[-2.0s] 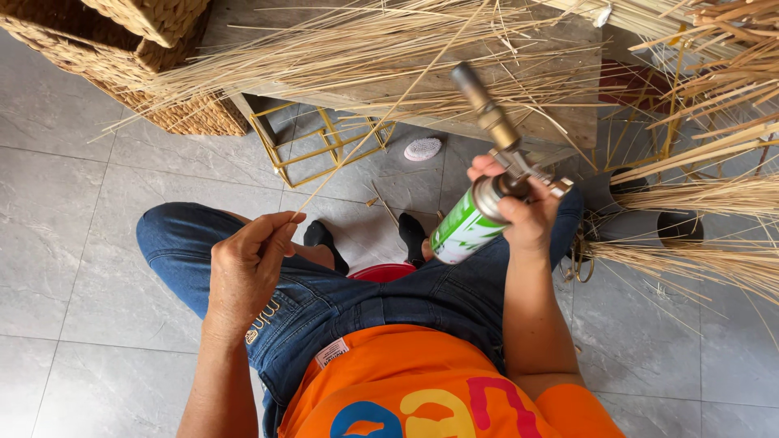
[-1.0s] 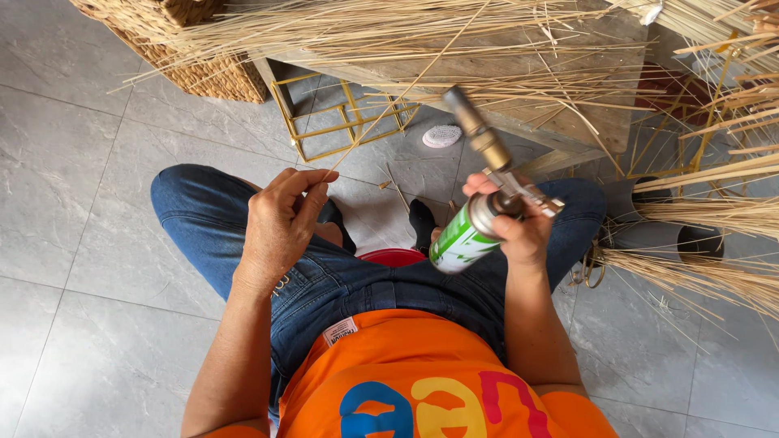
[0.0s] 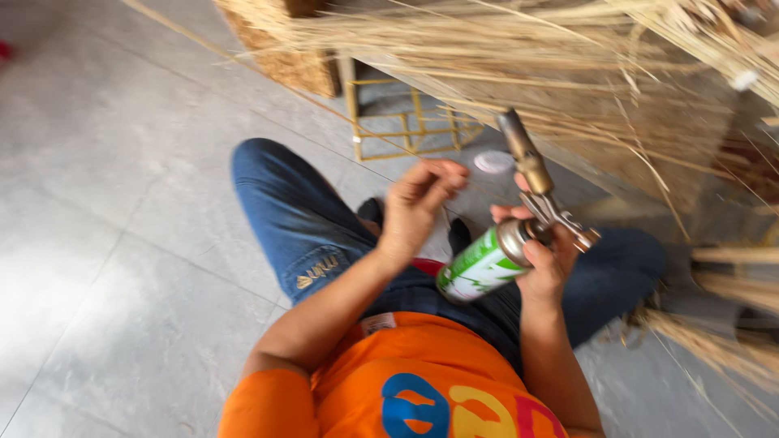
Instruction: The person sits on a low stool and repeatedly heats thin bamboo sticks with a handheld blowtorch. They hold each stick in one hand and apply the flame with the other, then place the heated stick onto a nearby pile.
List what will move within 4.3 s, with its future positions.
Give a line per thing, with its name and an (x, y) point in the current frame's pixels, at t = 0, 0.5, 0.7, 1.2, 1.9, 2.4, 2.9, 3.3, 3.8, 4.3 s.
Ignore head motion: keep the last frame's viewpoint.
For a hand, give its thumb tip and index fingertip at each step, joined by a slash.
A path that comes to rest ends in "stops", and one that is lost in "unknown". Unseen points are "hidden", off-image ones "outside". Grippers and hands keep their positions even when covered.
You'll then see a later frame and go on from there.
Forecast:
blowtorch with green and white gas canister: (514, 241) (516, 239) (527, 235) (560, 231) (530, 255) (589, 234) (592, 230) (559, 242) (585, 228) (621, 225)
thin bamboo stick: (292, 92) (302, 199) (372, 233) (448, 223) (416, 155) (441, 155) (457, 152) (451, 156) (453, 155) (545, 136)
left hand: (455, 180)/(457, 176) (489, 228)/(493, 209) (484, 252)/(491, 231) (428, 234)/(431, 227) (393, 179)/(399, 167) (397, 188)/(402, 175) (401, 191)/(406, 178) (401, 190)/(406, 179) (410, 182)/(416, 171) (515, 145)/(524, 138)
right hand: (530, 244)/(520, 209) (524, 233)/(525, 205) (541, 227)/(543, 202) (571, 226)/(573, 200) (532, 267)/(530, 230) (603, 240)/(609, 204) (605, 236)/(612, 202) (568, 248)/(571, 213) (599, 232)/(608, 202) (633, 229)/(646, 207)

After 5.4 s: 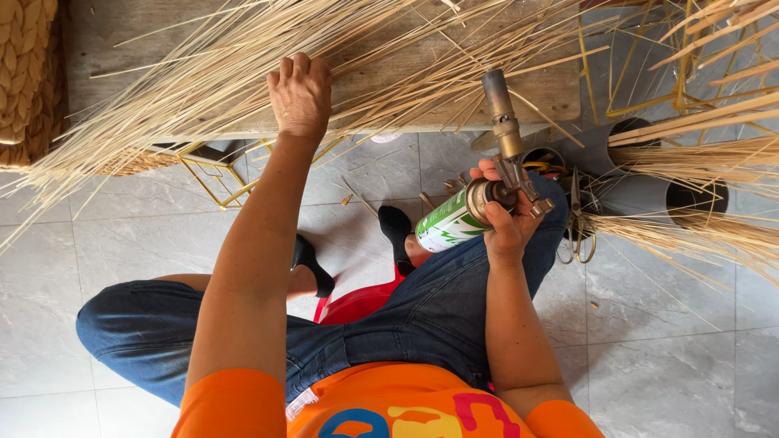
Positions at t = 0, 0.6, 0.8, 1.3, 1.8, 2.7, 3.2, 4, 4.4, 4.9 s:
blowtorch with green and white gas canister: (481, 201) (483, 197) (481, 198) (475, 199) (470, 197) (474, 196) (476, 197) (391, 334) (409, 329) (417, 330)
thin bamboo stick: hidden hidden hidden hidden hidden (316, 56) (356, 29) (252, 223) (251, 242) (248, 257)
left hand: (322, 74)/(320, 76) (314, 62)/(314, 63) (295, 61)/(300, 61) (279, 37)/(277, 43) (316, 73)/(309, 71) (305, 67)/(303, 64) (338, 48)/(335, 38) (220, 276)/(198, 279) (209, 306)/(190, 312) (202, 319)/(183, 326)
right hand: (488, 204)/(493, 172) (490, 199)/(495, 170) (486, 199)/(490, 169) (481, 200)/(484, 171) (477, 200)/(480, 171) (477, 196)/(478, 169) (481, 196)/(482, 167) (396, 352)/(377, 308) (420, 341)/(407, 291) (426, 341)/(413, 290)

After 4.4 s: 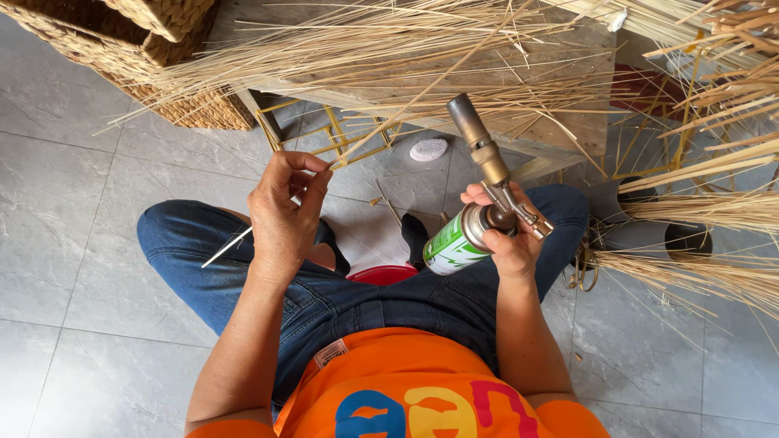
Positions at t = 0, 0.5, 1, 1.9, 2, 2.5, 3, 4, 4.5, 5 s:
blowtorch with green and white gas canister: (480, 225) (484, 229) (503, 223) (550, 198) (562, 194) (619, 170) (657, 156) (511, 231) (572, 205) (589, 205)
thin bamboo stick: (382, 128) (374, 140) (370, 154) (365, 164) (365, 164) (369, 175) (368, 176) (355, 178) (335, 184) (320, 183)
left hand: (327, 173)/(317, 170) (318, 183)/(307, 179) (311, 193)/(302, 188) (295, 208)/(293, 200) (294, 211)/(291, 201) (293, 220)/(292, 212) (291, 223)/(290, 214) (285, 218)/(284, 209) (255, 227)/(253, 221) (236, 224)/(237, 214)
right hand: (488, 233)/(484, 196) (491, 236)/(487, 197) (511, 230)/(507, 190) (563, 203)/(561, 168) (575, 196)/(576, 163) (635, 167)/(637, 138) (675, 152)/(674, 125) (519, 237)/(510, 201) (586, 208)/(586, 176) (606, 204)/(605, 173)

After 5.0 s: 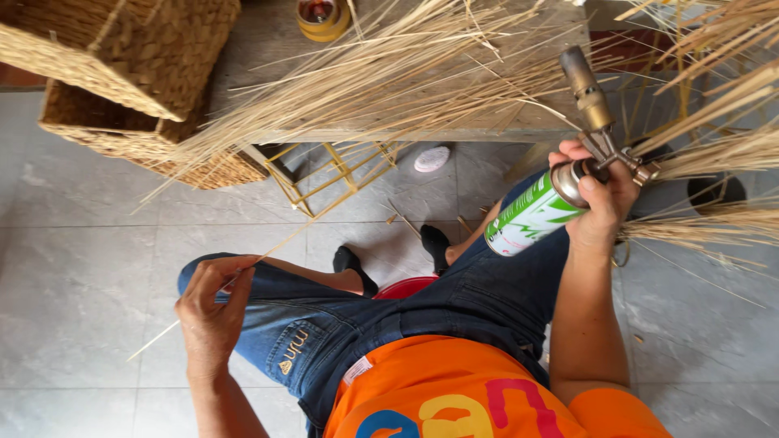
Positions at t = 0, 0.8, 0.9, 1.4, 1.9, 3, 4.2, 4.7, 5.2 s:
blowtorch with green and white gas canister: (572, 184) (492, 230) (501, 222) (454, 251) (464, 243) (453, 202) (463, 238) (469, 235) (493, 208)
thin bamboo stick: (316, 218) (311, 202) (308, 198) (323, 182) (352, 161) (473, 139) (366, 137) stops
left hand: (250, 269)/(249, 260) (247, 249)/(246, 243) (248, 246)/(248, 238) (272, 224)/(274, 211) (307, 216)/(306, 204) (295, 247)/(291, 234) (278, 231)/(272, 223) (282, 235)/(277, 227) (274, 246)/(270, 239)
right hand: (587, 179)/(581, 149) (501, 232)/(490, 196) (511, 227)/(499, 192) (458, 260)/(443, 232) (471, 249)/(455, 219) (461, 204)/(444, 173) (471, 241)/(457, 206) (477, 237)/(463, 203) (502, 206)/(491, 173)

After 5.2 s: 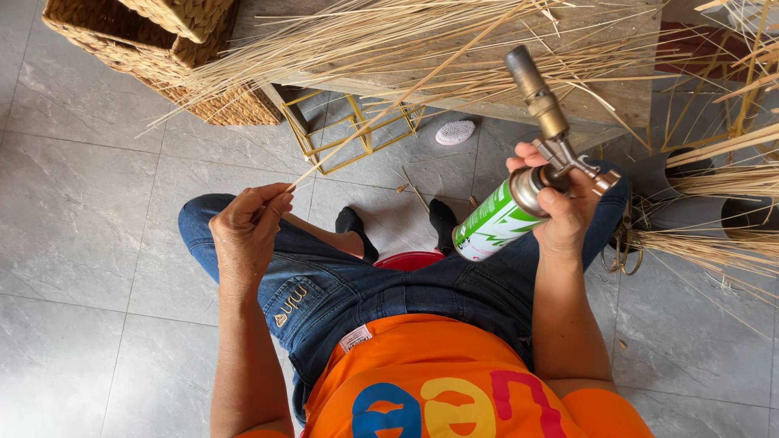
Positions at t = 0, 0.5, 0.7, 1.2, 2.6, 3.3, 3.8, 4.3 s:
blowtorch with green and white gas canister: (532, 192) (547, 182) (551, 186) (459, 215) (496, 193) (522, 194) (481, 223) (519, 192)
thin bamboo stick: (408, 94) (406, 93) (294, 83) (334, 154) (280, 240) (347, 178) (326, 167) (329, 172)
left hand: (289, 195)/(286, 186) (285, 197)/(284, 190) (291, 187)/(297, 183) (404, 194)/(399, 188) (401, 280)/(407, 271) (315, 213)/(319, 197) (300, 205)/(299, 189) (303, 208)/(303, 193)
right hand: (543, 192)/(537, 153) (562, 181)/(556, 145) (567, 186)/(558, 149) (473, 216)/(455, 182) (505, 191)/(495, 155) (533, 198)/(527, 159) (481, 231)/(468, 199) (527, 191)/(523, 154)

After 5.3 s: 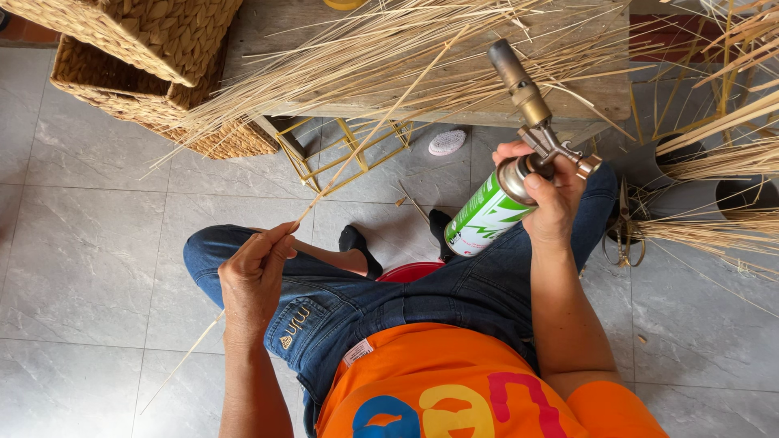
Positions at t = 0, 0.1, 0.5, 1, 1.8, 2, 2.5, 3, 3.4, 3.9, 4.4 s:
blowtorch with green and white gas canister: (521, 179) (519, 181) (476, 224) (499, 197) (493, 197) (466, 218) (539, 164) (538, 165) (530, 165) (516, 163) (521, 163)
thin bamboo stick: (316, 200) (317, 200) (317, 200) (313, 200) (315, 199) (319, 195) (386, 137) (476, 73) hidden hidden hidden
left hand: (292, 238)/(292, 223) (293, 238)/(295, 223) (293, 235)/(296, 220) (291, 231)/(294, 217) (293, 226)/(298, 214) (302, 218)/(304, 205) (366, 156)/(367, 148) (467, 78)/(465, 75) (410, 62)/(412, 58) (392, 57)/(392, 61) (380, 66)/(378, 64)
right hand: (528, 177)/(521, 150) (529, 179)/(520, 151) (480, 229)/(464, 198) (509, 196)/(497, 159) (502, 198)/(492, 161) (467, 222)/(454, 193) (548, 163)/(547, 138) (547, 164)/(549, 142) (534, 165)/(537, 145) (518, 164)/(521, 143) (524, 164)/(525, 140)

